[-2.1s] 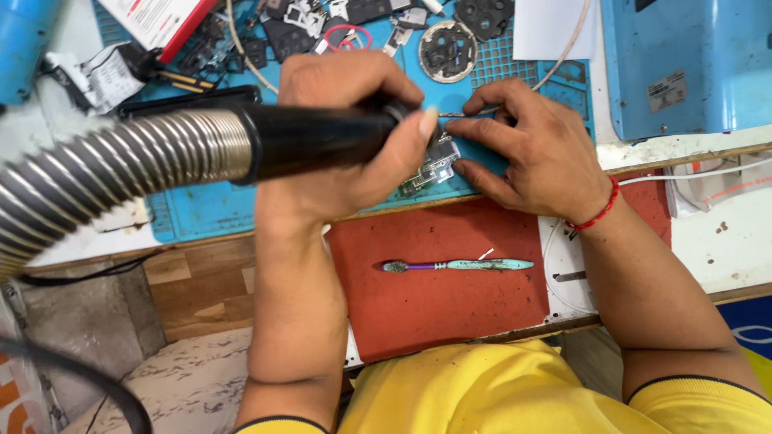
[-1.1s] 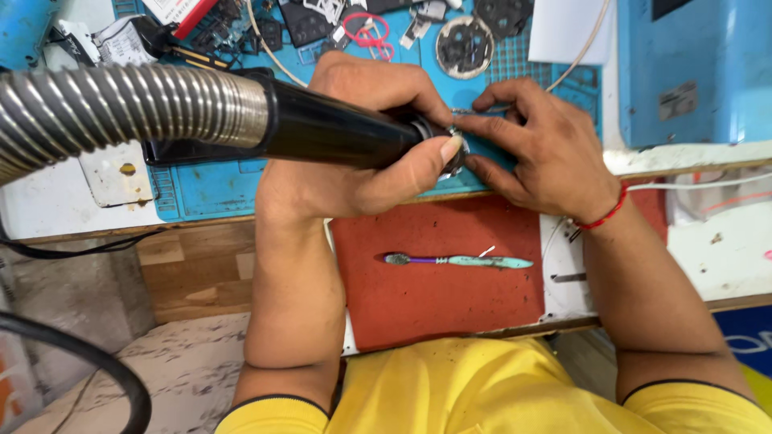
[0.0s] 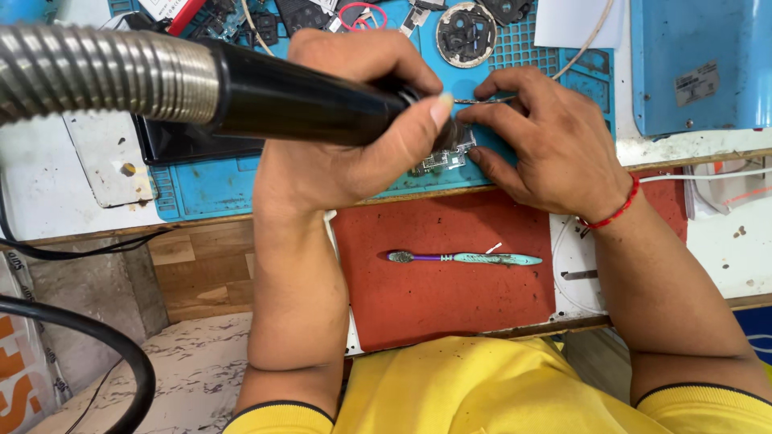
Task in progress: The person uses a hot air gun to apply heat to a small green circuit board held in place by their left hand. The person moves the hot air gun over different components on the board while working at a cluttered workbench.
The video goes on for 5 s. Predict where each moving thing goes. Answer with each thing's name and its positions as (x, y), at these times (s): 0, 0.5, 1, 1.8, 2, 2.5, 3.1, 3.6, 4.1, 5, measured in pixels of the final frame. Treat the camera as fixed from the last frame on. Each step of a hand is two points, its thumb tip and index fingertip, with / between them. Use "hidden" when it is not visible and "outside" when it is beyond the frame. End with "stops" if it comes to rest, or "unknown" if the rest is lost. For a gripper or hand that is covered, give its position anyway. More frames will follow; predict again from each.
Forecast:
black hot air gun with metal spring hose: (314, 104) (323, 125) (339, 126) (325, 128) (340, 122) (319, 121) (286, 109) (288, 116) (311, 115) (291, 117)
left hand: (441, 119)/(420, 108) (445, 134)/(426, 114) (450, 149)/(424, 124) (443, 140)/(428, 119) (452, 136)/(426, 118) (438, 145)/(426, 120) (420, 132)/(414, 117) (432, 135)/(421, 117) (425, 124)/(415, 104) (421, 134)/(417, 111)

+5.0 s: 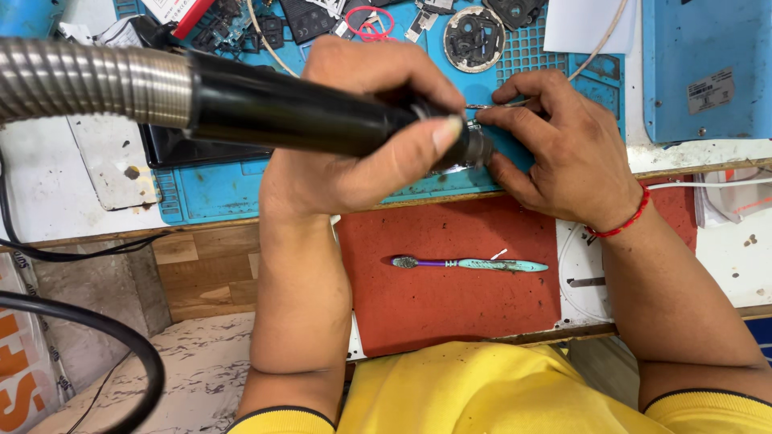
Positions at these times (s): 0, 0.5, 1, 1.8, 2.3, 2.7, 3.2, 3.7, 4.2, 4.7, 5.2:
black hot air gun with metal spring hose: (306, 115) (315, 118) (328, 117) (331, 117) (323, 120) (337, 115) (346, 114) (328, 106) (330, 108) (332, 108) (346, 116)
left hand: (438, 134)/(433, 111) (442, 139)/(436, 116) (450, 138)/(438, 120) (451, 137)/(443, 115) (452, 143)/(442, 120) (448, 134)/(434, 118) (450, 130)/(435, 114) (441, 123)/(434, 106) (436, 128)/(429, 111) (438, 91)/(426, 79) (449, 143)/(442, 124)
right hand: (492, 156)/(487, 116) (484, 156)/(486, 120) (487, 157)/(487, 121) (490, 158)/(487, 121) (492, 159)/(487, 120) (486, 160)/(488, 122) (486, 159)/(486, 123) (512, 119)/(531, 112) (521, 121)/(544, 130) (489, 169)/(484, 112) (485, 161)/(476, 120)

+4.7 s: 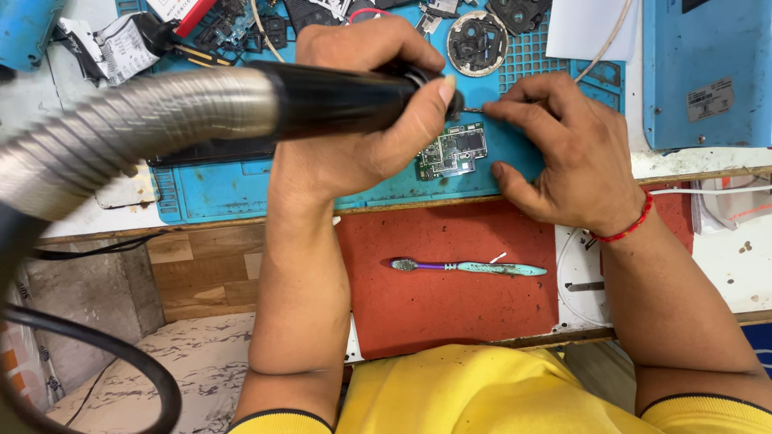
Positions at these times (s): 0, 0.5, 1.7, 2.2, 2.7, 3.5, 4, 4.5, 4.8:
black hot air gun with metal spring hose: (344, 101) (358, 109) (344, 109) (351, 113) (330, 100) (307, 174) (318, 185) (305, 181) (314, 189)
left hand: (451, 85)/(438, 73) (461, 138)/(453, 119) (466, 128)/(455, 110) (464, 147)/(459, 130) (451, 113)/(450, 97) (374, 154)/(394, 130) (387, 163)/(406, 138) (379, 155)/(393, 129) (392, 172)/(401, 143)
right hand: (495, 167)/(491, 110) (490, 159)/(483, 117) (503, 154)/(501, 113) (499, 157)/(501, 114) (498, 152)/(501, 112) (499, 157)/(500, 119) (498, 161)/(493, 127) stops

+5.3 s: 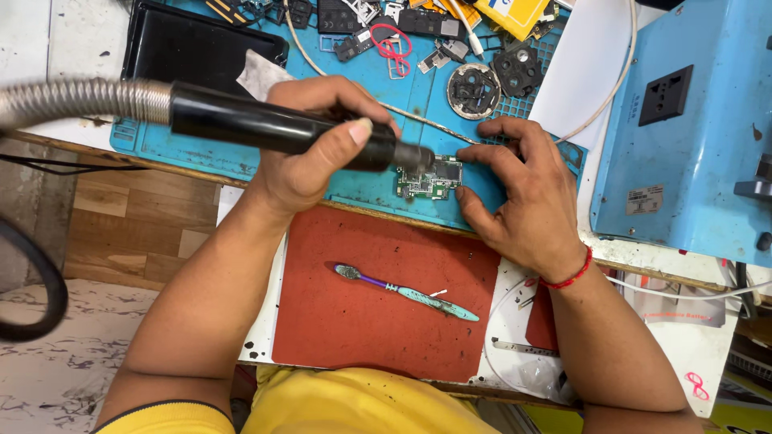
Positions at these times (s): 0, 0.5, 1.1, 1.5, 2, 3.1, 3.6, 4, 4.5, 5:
black hot air gun with metal spring hose: (282, 129) (289, 137) (289, 143) (290, 139) (287, 134) (297, 144) (298, 148) (291, 140) (288, 135) (301, 144)
left hand: (361, 133)/(381, 123) (371, 149)/(384, 144) (374, 154)/(387, 144) (373, 148)/(385, 140) (375, 141)/(385, 133) (378, 149)/(388, 140) (380, 153)/(392, 139) (376, 147)/(385, 139) (366, 138)/(380, 126) (376, 145)/(386, 134)

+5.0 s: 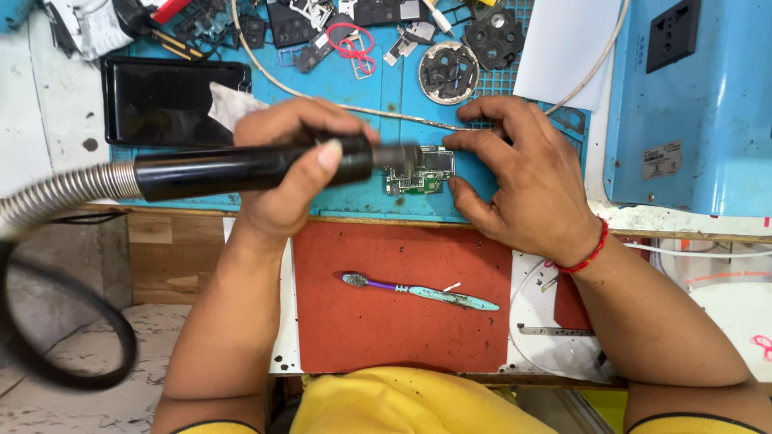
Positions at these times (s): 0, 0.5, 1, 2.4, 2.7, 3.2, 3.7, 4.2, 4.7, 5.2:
black hot air gun with metal spring hose: (256, 168) (256, 165) (265, 172) (252, 168) (263, 170) (269, 165) (258, 152) (251, 152) (255, 160) (267, 170)
left hand: (333, 156)/(349, 139) (338, 159)/(360, 145) (343, 163)/(359, 142) (335, 166)/(356, 145) (343, 166)/(363, 143) (346, 165)/(365, 145) (334, 138)/(356, 123) (332, 147)/(354, 127) (341, 154)/(361, 134) (347, 161)/(364, 138)

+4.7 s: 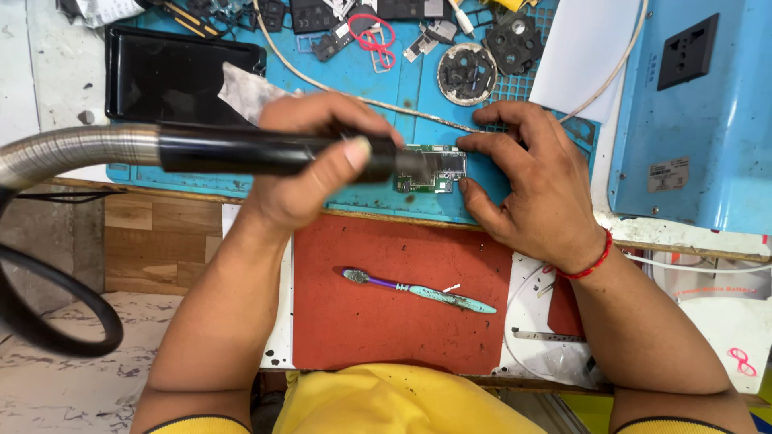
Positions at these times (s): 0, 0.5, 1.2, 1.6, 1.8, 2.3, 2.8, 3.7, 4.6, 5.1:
black hot air gun with metal spring hose: (277, 154) (289, 165) (285, 160) (282, 157) (282, 160) (278, 154) (279, 155) (282, 160) (284, 163) (291, 165)

